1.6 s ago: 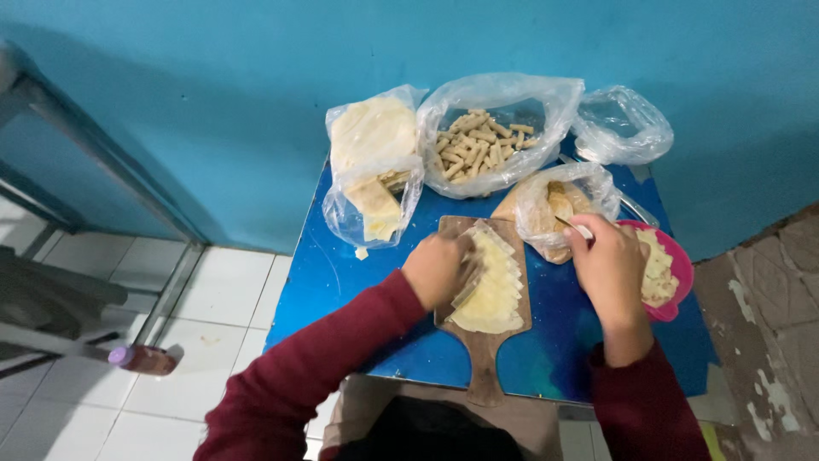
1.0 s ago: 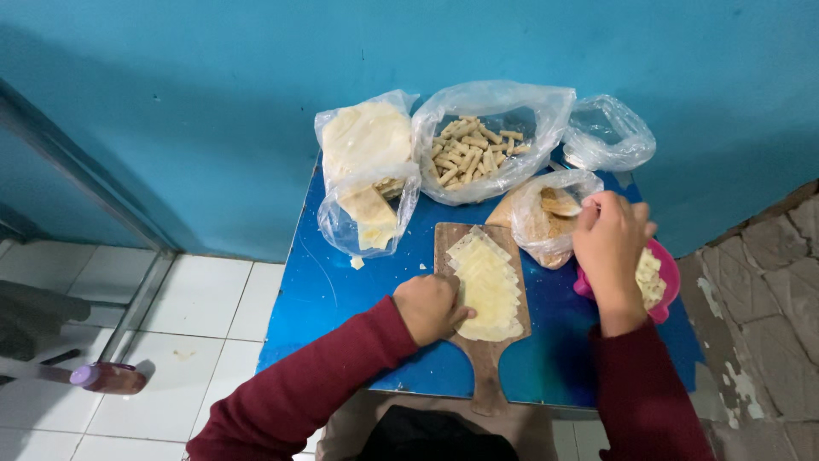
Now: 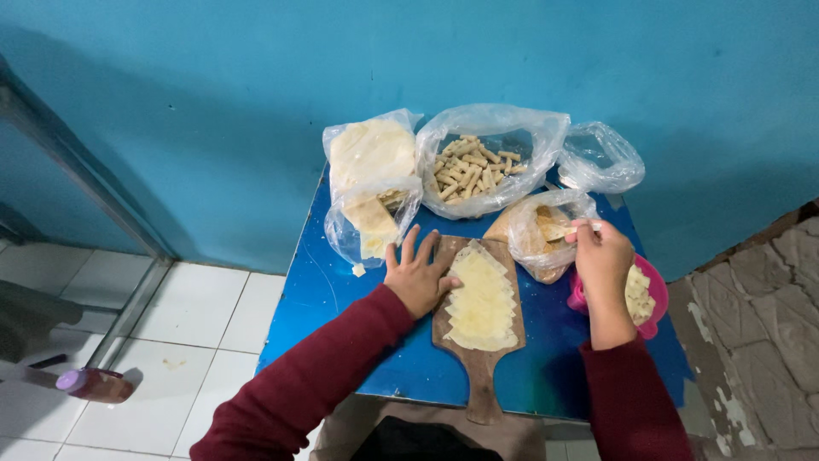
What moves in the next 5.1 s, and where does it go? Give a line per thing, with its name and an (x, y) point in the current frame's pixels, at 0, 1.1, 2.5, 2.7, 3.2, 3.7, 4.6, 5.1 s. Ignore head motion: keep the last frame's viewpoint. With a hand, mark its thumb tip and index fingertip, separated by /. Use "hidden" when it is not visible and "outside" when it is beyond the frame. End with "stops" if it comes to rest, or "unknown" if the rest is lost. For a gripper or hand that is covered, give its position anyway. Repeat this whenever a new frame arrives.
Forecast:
small white plastic spoon: (567, 230) (626, 275) (644, 268) (629, 279) stops
thin pale yellow pastry wrapper: (482, 325) (482, 325) (482, 325) (482, 325) (523, 355) (523, 359) (513, 364) (520, 357)
left hand: (457, 282)/(453, 253) (480, 318)/(479, 280) (508, 356)/(506, 345) (510, 361)/(512, 341) (531, 360)/(536, 345) (527, 370)/(546, 354) (525, 374)/(530, 370) (530, 368)/(525, 359)
right hand: (583, 224)/(574, 225) (653, 267)/(639, 266) (658, 304)/(653, 293) (632, 288)/(638, 265) (561, 380)/(565, 376) (564, 370)/(565, 354) (565, 372)/(570, 362) (550, 373)/(551, 365)

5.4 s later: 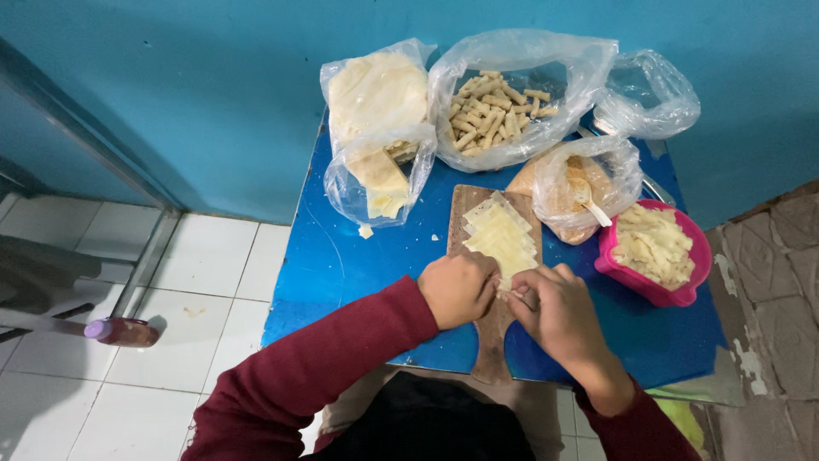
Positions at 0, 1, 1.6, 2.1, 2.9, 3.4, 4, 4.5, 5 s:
small white plastic spoon: (590, 202) (590, 202) (590, 202) (590, 202) (590, 202) (590, 202) (594, 186) (595, 181) (612, 181)
thin pale yellow pastry wrapper: (504, 292) (499, 278) (498, 275) (498, 273) (492, 252) (505, 255) hidden hidden hidden
left hand: (496, 280)/(491, 278) (488, 275)/(488, 274) (492, 274)/(491, 271) (488, 273)/(483, 268) (480, 272)/(487, 241) (499, 262)/(504, 245) (496, 219)/(494, 204) (482, 274)/(466, 252) (480, 276)/(466, 261)
right hand: (510, 300)/(517, 288) (504, 280)/(508, 278) (504, 280)/(508, 273) (504, 275)/(506, 268) (509, 263)/(498, 247) (528, 250)/(526, 233) (592, 193)/(603, 180) (615, 174)/(606, 170) (654, 176)/(642, 171)

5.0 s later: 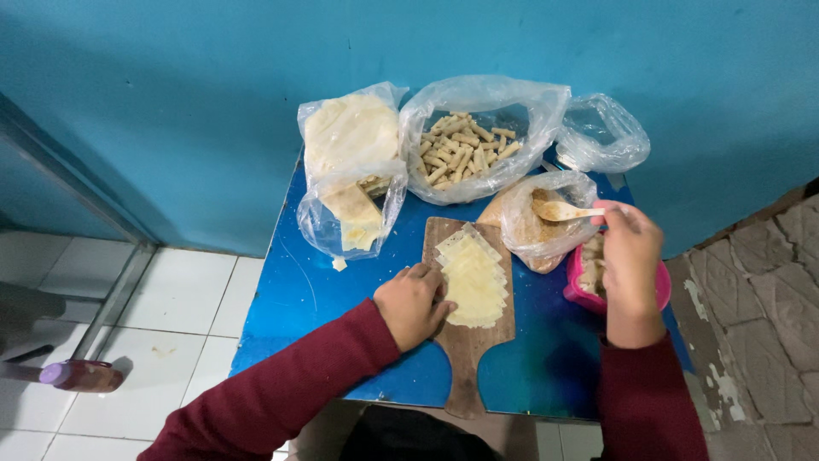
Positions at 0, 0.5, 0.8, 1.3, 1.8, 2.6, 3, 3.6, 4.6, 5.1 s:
small white plastic spoon: (573, 213) (516, 283) (501, 295) (485, 304) (574, 224) (557, 229) stops
left hand: (452, 306)/(438, 292) (451, 309)/(436, 292) (448, 313)/(435, 298) (447, 310)/(440, 305) (454, 312)/(456, 296) (469, 306)/(478, 288) (467, 314)/(477, 293) (467, 313)/(477, 294) (471, 304)/(466, 301) (463, 299)/(466, 301)
right hand: (611, 207)/(600, 202) (557, 274)/(541, 271) (534, 304)/(525, 298) (515, 332)/(499, 320) (579, 234)/(582, 217) (499, 317)/(510, 310) (497, 316)/(508, 313) (498, 315)/(500, 307) (485, 311)/(491, 303) (475, 318)/(488, 306)

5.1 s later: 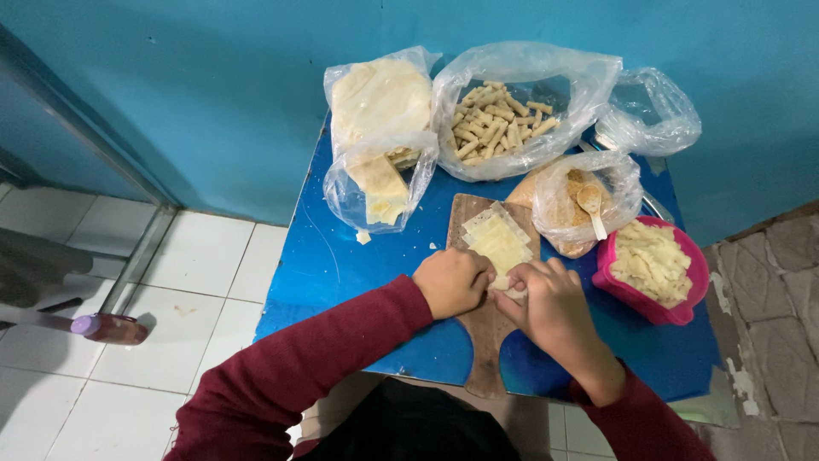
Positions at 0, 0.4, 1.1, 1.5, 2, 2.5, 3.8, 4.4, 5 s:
small white plastic spoon: (594, 211) (594, 211) (594, 211) (594, 211) (594, 211) (594, 211) (593, 212) (597, 187) (601, 195)
thin pale yellow pastry wrapper: (500, 284) (499, 282) (496, 278) (496, 272) (495, 274) (495, 267) (487, 116) hidden hidden
left hand: (487, 277)/(489, 280) (488, 276)/(490, 277) (493, 282)/(491, 275) (490, 272)/(487, 271) (489, 276)/(487, 271) (489, 269)/(485, 263) (493, 140)/(496, 126) (484, 268)/(470, 251) (479, 277)/(467, 254)
right hand: (498, 297)/(512, 286) (498, 295)/(514, 284) (504, 282)/(505, 276) (503, 277)/(505, 273) (501, 282)/(503, 271) (501, 272)/(504, 264) (578, 231)/(604, 210) (610, 179)/(614, 177) (630, 192)/(624, 190)

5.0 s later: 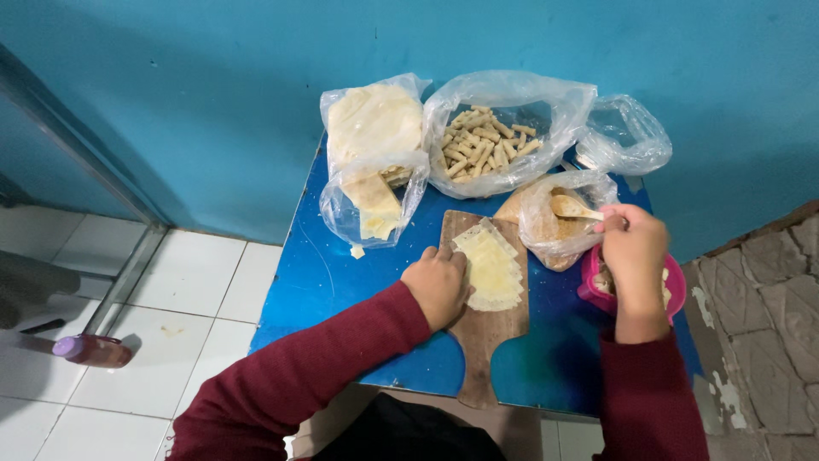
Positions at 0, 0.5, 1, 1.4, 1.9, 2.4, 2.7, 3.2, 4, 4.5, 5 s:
small white plastic spoon: (584, 213) (590, 218) (554, 273) (515, 288) (589, 237) (582, 232) stops
left hand: (470, 292)/(457, 269) (470, 290)/(460, 271) (469, 288)/(467, 274) (473, 282)/(473, 269) (477, 281)/(480, 267) (484, 288)/(495, 277) (478, 296)/(499, 275) (483, 297)/(487, 272) (479, 287)/(473, 273) (472, 286)/(475, 274) (470, 289)/(469, 285)
right hand: (610, 210)/(605, 208) (623, 220)/(616, 218) (596, 281)/(583, 277) (549, 306)/(542, 294) (616, 268)/(607, 253) (514, 302)/(528, 299) (510, 300)/(519, 296) (495, 291)/(498, 282) (499, 307)/(495, 296) (503, 286)/(503, 285) (501, 280)/(504, 282)

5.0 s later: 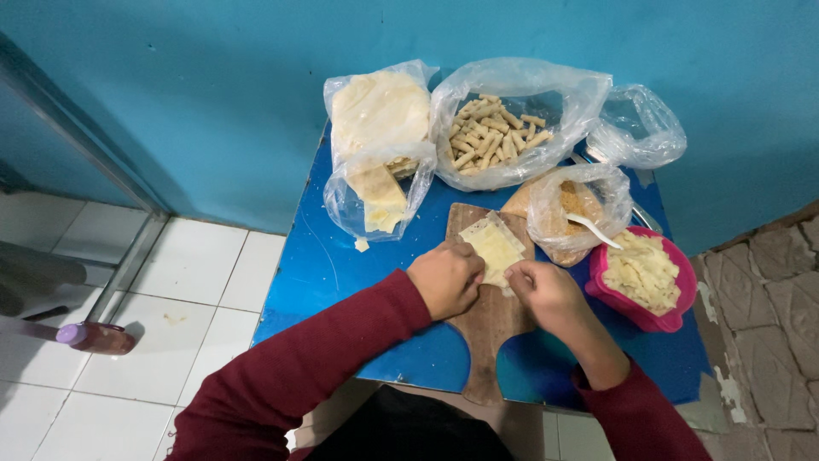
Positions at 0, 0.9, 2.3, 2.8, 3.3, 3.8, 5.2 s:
left hand: (475, 283)/(474, 279) (487, 295)/(488, 289) (490, 275)/(485, 265) (486, 282)/(488, 278) (487, 286)/(483, 275) (484, 282)/(487, 274) (477, 269)/(480, 262)
right hand: (507, 274)/(509, 277) (505, 273)/(509, 277) (504, 277)/(507, 280) (502, 280)/(511, 272) (504, 280)/(508, 280) (500, 279)/(503, 272) (501, 267)/(497, 258)

